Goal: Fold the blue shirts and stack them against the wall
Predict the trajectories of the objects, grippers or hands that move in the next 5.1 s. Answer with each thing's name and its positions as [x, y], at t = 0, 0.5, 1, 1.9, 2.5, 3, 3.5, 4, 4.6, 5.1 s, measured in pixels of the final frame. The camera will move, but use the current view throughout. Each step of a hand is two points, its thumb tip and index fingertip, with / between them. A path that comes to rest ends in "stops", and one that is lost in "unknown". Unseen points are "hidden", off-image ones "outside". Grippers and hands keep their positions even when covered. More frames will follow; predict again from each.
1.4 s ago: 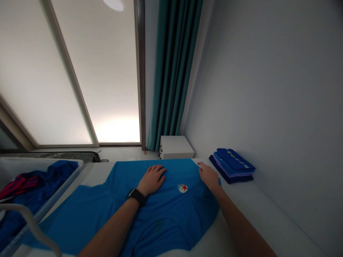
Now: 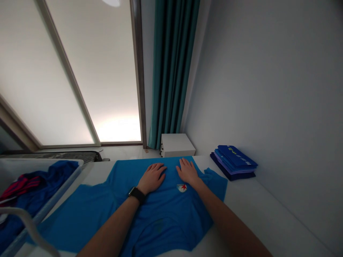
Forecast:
bright blue T-shirt with green logo: [159, 193] [161, 194] [160, 195] [159, 197] [159, 202] [158, 208] [159, 215] [157, 209] [155, 211] [157, 213]
left hand: [165, 174]/[167, 168] [163, 175]/[165, 168] [129, 190]/[131, 179] [146, 225]/[152, 201] [145, 253]/[153, 223] outside/[149, 235] outside/[146, 229] [141, 210]/[144, 193] [143, 218]/[144, 196] [151, 237]/[154, 208]
right hand: [178, 166]/[181, 159] [175, 168]/[179, 160] [175, 169]/[179, 161] [163, 213]/[162, 194] [164, 232]/[161, 206] [164, 242]/[161, 212] [167, 243]/[164, 216] [157, 207]/[160, 189] [158, 211]/[159, 190] [154, 224]/[155, 200]

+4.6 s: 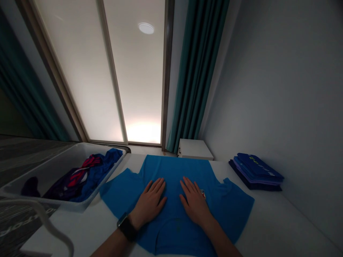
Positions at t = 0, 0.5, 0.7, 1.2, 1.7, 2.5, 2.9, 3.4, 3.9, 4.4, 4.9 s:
left hand: [167, 198]/[168, 183] [173, 213]/[175, 192] [172, 217]/[175, 195] [173, 217]/[175, 196] [175, 208]/[176, 191] [201, 185]/[202, 175] [200, 173]/[199, 166] stops
right hand: [179, 195]/[180, 181] [175, 203]/[176, 188] [176, 207]/[176, 190] [186, 201]/[188, 187] [207, 195]/[209, 184] [213, 198]/[214, 187] [213, 198]/[214, 187] [205, 168]/[205, 162] [205, 165]/[207, 161] [205, 166]/[207, 161] [202, 176]/[205, 169]

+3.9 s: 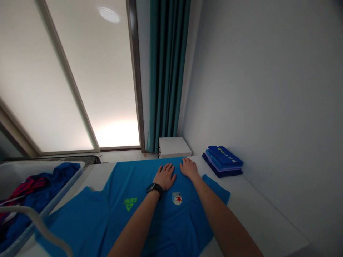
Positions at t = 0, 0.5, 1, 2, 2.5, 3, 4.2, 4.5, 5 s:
left hand: [176, 174]/[175, 166] [176, 174]/[175, 167] [175, 174]/[175, 167] [119, 169]/[115, 164] [131, 168]/[127, 162] [170, 181]/[170, 172] [180, 186]/[182, 180] stops
right hand: [181, 163]/[183, 158] [180, 165]/[183, 158] [178, 175]/[181, 167] [176, 175]/[180, 167] [172, 176]/[176, 167] [175, 181]/[179, 172] [199, 180]/[190, 175] [208, 185]/[202, 182] [211, 183]/[209, 176]

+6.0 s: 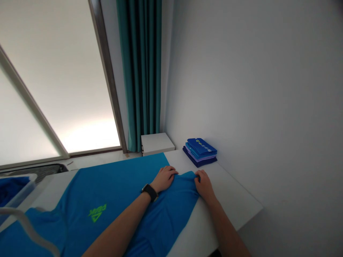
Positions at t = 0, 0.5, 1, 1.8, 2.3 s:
right hand: [198, 177]/[195, 177] [198, 185]/[198, 188] [196, 177]/[196, 178] [191, 171]/[191, 172] [191, 171]/[193, 176]

